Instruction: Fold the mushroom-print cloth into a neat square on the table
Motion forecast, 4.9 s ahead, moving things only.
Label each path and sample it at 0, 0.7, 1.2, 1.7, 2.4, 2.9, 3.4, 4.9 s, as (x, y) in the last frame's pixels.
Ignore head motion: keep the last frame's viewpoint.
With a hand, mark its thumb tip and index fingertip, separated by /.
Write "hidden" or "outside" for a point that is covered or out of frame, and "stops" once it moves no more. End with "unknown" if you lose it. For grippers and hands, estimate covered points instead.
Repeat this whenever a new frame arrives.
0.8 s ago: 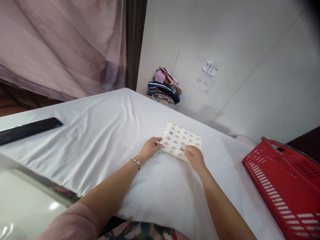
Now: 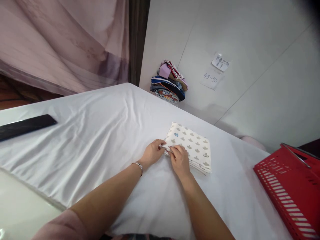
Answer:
left hand: (162, 149)/(166, 145) (162, 148)/(165, 145) (162, 148)/(167, 144) (162, 147)/(166, 144) (166, 149)/(167, 142) (164, 149)/(167, 142) (168, 148)/(167, 141) (171, 151)/(175, 151)
right hand: (171, 152)/(168, 148) (172, 153)/(168, 151) (172, 152)/(169, 150) (170, 153)/(169, 150) (171, 153)/(170, 150) (172, 152)/(169, 152) (171, 154)/(168, 151) (177, 154)/(174, 152)

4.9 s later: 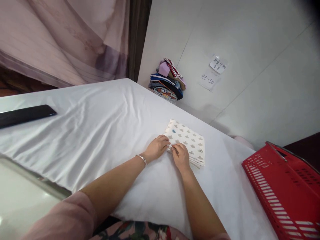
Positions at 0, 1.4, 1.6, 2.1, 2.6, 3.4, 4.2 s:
left hand: (168, 145)/(172, 145) (166, 144)/(170, 145) (166, 145)/(170, 145) (168, 149)/(173, 149) (169, 148)/(172, 148) (170, 149)/(173, 148) (179, 155)/(182, 154)
right hand: (173, 148)/(171, 147) (174, 148)/(172, 147) (175, 149)/(171, 148) (173, 149)/(171, 149) (183, 154)/(180, 151) (182, 155)/(179, 152) (186, 155)/(184, 155)

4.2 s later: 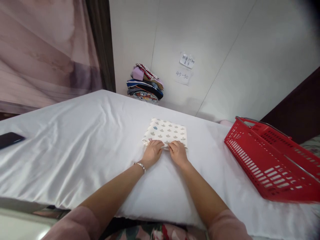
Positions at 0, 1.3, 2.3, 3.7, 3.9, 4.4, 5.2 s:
left hand: (162, 148)/(165, 146) (166, 145)/(167, 144) (170, 147)/(171, 147) (169, 147)/(171, 147) (168, 148)/(171, 148) (169, 147)/(171, 147) (154, 138)/(153, 142)
right hand: (169, 146)/(168, 147) (181, 150)/(179, 150) (182, 151)/(179, 150) (188, 151)/(182, 148) (188, 151)/(182, 148) (187, 151)/(182, 148) (183, 152)/(178, 147)

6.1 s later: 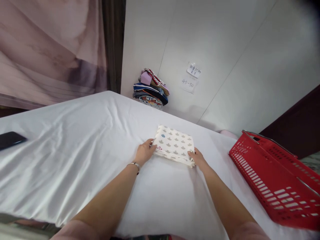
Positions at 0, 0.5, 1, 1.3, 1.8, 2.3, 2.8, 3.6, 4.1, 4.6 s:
left hand: (155, 145)/(154, 140) (156, 149)/(156, 144) (156, 150)/(156, 145) (156, 150)/(156, 145) (156, 145)/(154, 142) (158, 148)/(156, 144) (159, 150)/(159, 151) (159, 150)/(158, 152) stops
right hand: (189, 152)/(189, 148) (185, 146)/(186, 138) (162, 139)/(164, 134) (164, 138)/(164, 133) (177, 134)/(182, 136) (188, 144)/(191, 148) (181, 152)/(179, 149) (163, 147)/(165, 150) (161, 145)/(163, 149) (164, 147)/(164, 148)

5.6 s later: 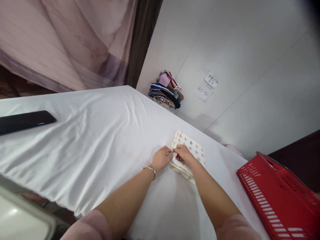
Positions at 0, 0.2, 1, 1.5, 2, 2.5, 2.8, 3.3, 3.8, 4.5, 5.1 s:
right hand: (174, 150)/(176, 152) (174, 150)/(176, 151) (173, 147)/(174, 151) (181, 148)/(174, 143) (180, 146)/(175, 146) (180, 146)/(176, 146) (181, 146)/(175, 145) (176, 142)/(173, 144) (176, 140)/(175, 141) (177, 136)/(174, 132) (177, 135)/(177, 136)

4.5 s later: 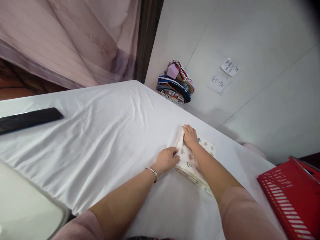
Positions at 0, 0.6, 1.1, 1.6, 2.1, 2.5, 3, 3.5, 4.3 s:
folded cream mushroom-print cloth: (195, 157) (195, 157) (196, 156) (197, 154) (199, 156) (202, 163) (205, 164) (207, 165) (198, 164)
left hand: (177, 157)/(177, 156) (177, 157)/(177, 156) (176, 157)/(176, 156) (177, 156)/(177, 156) (183, 166)/(185, 159) (188, 177)/(189, 178) (187, 176)/(188, 179) (179, 156)/(179, 152) (180, 152)/(176, 144)
right hand: (185, 134)/(181, 128) (184, 132)/(184, 132) (179, 136)/(179, 134) (196, 180)/(195, 166) (217, 187)/(210, 172) (219, 181)/(215, 171) (196, 190)/(196, 173) (206, 197)/(199, 180) (215, 181)/(220, 172)

